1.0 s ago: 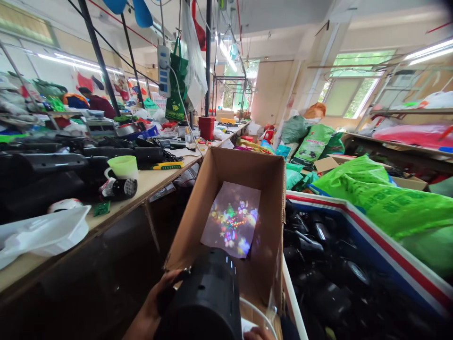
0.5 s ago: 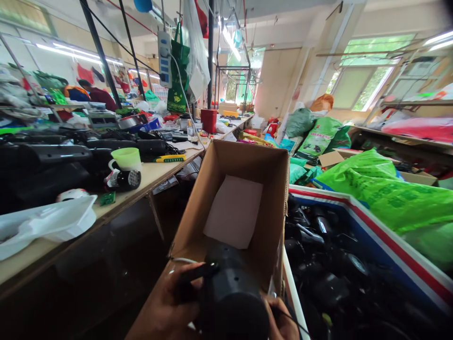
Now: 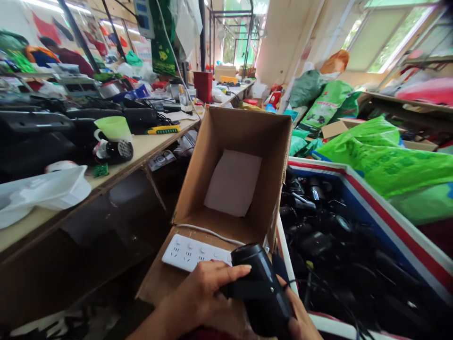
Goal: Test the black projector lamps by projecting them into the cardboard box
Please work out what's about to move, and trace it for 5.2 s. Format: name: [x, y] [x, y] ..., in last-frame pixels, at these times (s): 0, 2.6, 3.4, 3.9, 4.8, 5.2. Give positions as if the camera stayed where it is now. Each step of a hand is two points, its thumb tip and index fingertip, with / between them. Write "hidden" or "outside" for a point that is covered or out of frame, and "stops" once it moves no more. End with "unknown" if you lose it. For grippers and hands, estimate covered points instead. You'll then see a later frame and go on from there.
black projector lamp: hidden [348, 301] [317, 319] [284, 304] [263, 289] [232, 261]
left hand: [230, 294]/[251, 271] [299, 315]/[288, 287] outside/[323, 315] [262, 323]/[263, 281] [226, 301]/[232, 260] [207, 277]/[215, 238]

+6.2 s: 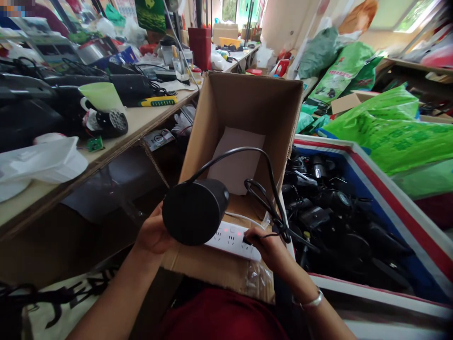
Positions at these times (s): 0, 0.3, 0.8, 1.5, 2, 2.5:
black projector lamp: [195, 211] [204, 205] [211, 201] [208, 204] [223, 209] [251, 225]
left hand: [179, 220]/[172, 212] [191, 204]/[189, 190] [197, 200]/[193, 184] [192, 203]/[189, 188] [204, 214]/[200, 199] [229, 254]/[248, 247]
right hand: [250, 237]/[246, 241] [248, 243]/[241, 248] [243, 241]/[240, 242] [241, 242]/[239, 240] [244, 237]/[242, 240] [263, 242]/[262, 223]

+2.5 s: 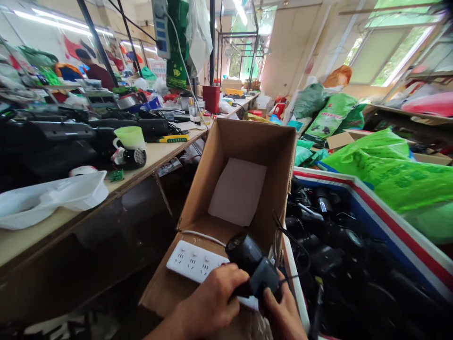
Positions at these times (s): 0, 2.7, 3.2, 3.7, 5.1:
black projector lamp: hidden [421, 314] outside outside outside
right hand: [266, 288]/[265, 264] outside/[452, 283] outside outside outside/[367, 336]

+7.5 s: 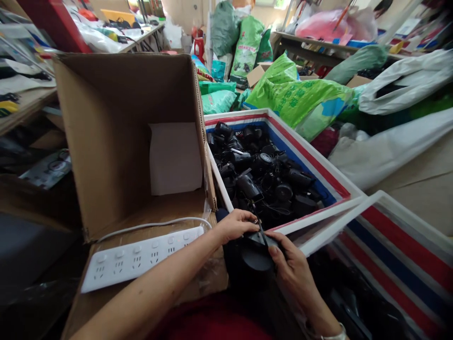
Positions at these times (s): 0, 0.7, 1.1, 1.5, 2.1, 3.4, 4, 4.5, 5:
black projector lamp: [255, 261] [255, 257] [261, 268] [266, 268] [268, 269] [259, 269] [264, 268] [259, 264] [269, 267]
left hand: [259, 230]/[263, 226] [265, 230]/[265, 232] [268, 253]/[271, 234] [277, 274]/[270, 233] [270, 301]/[266, 236] [273, 307]/[255, 233] [288, 313]/[255, 229] [274, 289]/[251, 233] [283, 302]/[261, 233]
right hand: [269, 246]/[264, 236] [271, 247]/[266, 238] [269, 237]/[263, 224] [269, 240]/[265, 235] [270, 242]/[268, 237] [269, 251]/[262, 250] [265, 260]/[264, 241] [279, 269]/[279, 238] [278, 277]/[279, 234]

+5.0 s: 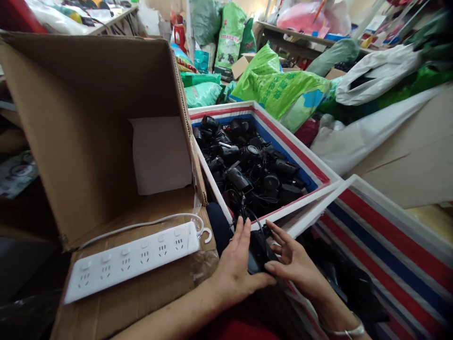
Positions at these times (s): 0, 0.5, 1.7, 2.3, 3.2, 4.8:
black projector lamp: [258, 252] [252, 253] [257, 261] [261, 238] [180, 279] [86, 258]
left hand: [271, 281]/[250, 222] [263, 272]/[250, 228] [234, 254]/[228, 234] [238, 225]/[236, 231] [144, 295]/[163, 270] [78, 279]/[48, 241]
right hand: [266, 260]/[266, 221] [262, 238]/[260, 228] [270, 234]/[265, 231] [288, 239]/[294, 221] [201, 199]/[199, 198] [176, 242]/[167, 247]

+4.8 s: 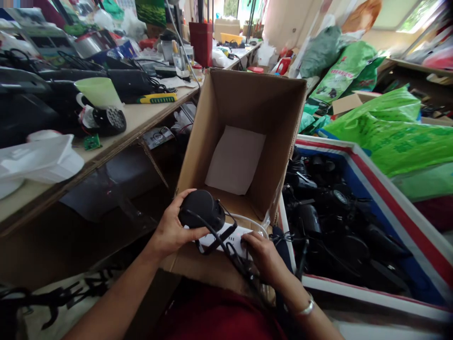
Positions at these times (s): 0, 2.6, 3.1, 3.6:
black projector lamp: [201, 213] [216, 175] [224, 194] [253, 215]
left hand: [210, 227]/[198, 192] [224, 188]/[205, 151] [232, 205]/[220, 170] [251, 221]/[235, 189]

